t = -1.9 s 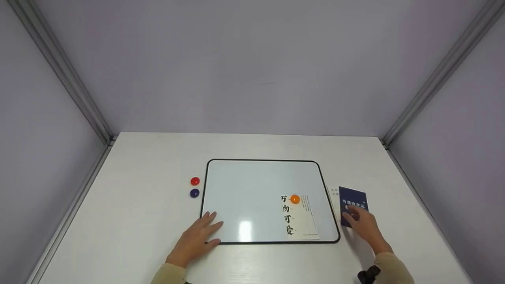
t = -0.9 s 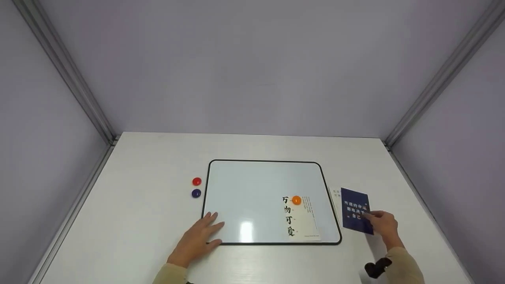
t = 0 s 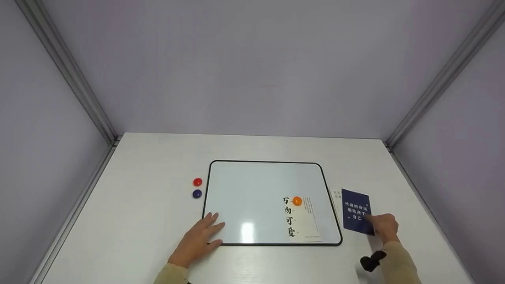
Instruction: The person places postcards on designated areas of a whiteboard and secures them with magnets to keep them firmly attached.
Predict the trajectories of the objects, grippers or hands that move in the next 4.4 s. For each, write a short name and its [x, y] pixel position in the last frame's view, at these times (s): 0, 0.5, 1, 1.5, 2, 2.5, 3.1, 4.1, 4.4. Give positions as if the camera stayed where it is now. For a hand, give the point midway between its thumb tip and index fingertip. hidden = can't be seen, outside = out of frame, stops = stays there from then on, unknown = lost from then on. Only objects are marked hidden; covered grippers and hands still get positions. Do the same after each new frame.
dark blue postcard: [357, 211] [358, 211] [358, 212] [358, 211] [360, 210] [359, 211] [358, 211] [349, 209] [343, 208]

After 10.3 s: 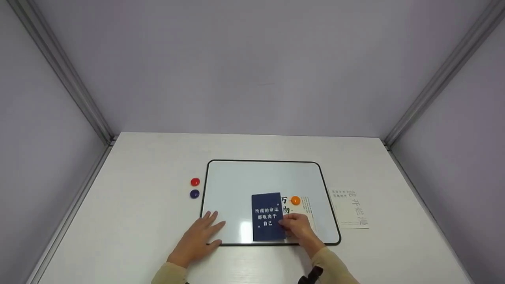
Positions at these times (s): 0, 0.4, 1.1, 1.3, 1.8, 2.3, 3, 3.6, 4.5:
right hand: [281, 220] [282, 220] [281, 222] [281, 223] [281, 223] [281, 223] [278, 225] [269, 231] [266, 236]

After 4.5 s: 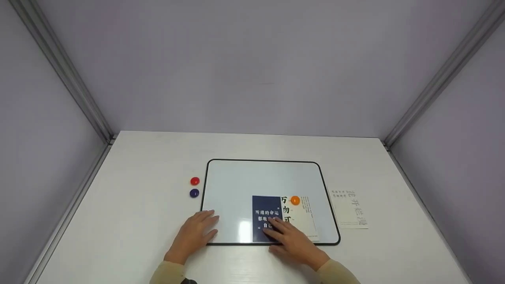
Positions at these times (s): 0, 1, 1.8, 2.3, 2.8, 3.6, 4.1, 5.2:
round blue magnet: [194, 192] [194, 192] [194, 192] [194, 192] [194, 193] [194, 191] [199, 191] [215, 192]
left hand: [219, 221] [199, 203] [194, 195] [195, 192] [196, 193] [196, 191] [201, 191] [216, 193]

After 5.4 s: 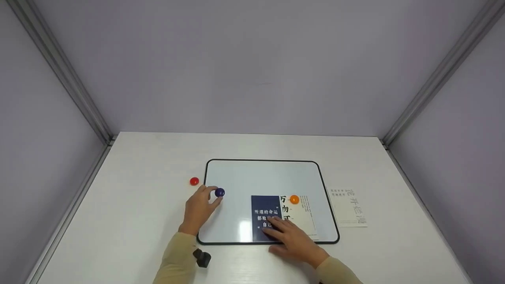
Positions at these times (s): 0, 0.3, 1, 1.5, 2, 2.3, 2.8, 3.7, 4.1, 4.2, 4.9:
round blue magnet: [219, 192] [225, 192] [240, 194] [245, 195] [252, 195] [255, 195] [258, 195] [262, 197] [265, 197] stops
left hand: [220, 193] [227, 192] [240, 193] [246, 194] [252, 194] [255, 194] [258, 194] [263, 195] [266, 196] stops

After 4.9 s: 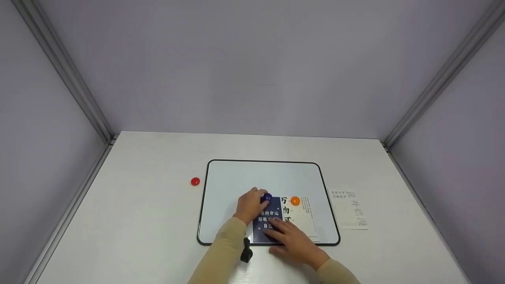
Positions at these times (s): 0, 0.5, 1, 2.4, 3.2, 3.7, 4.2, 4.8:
left hand: [268, 195] [268, 196] [268, 196] [263, 198] [259, 200] [256, 203] [250, 211] [242, 221]
right hand: [266, 237] [266, 237] [266, 238] [265, 237] [266, 235] [268, 233] [273, 232] [277, 232]

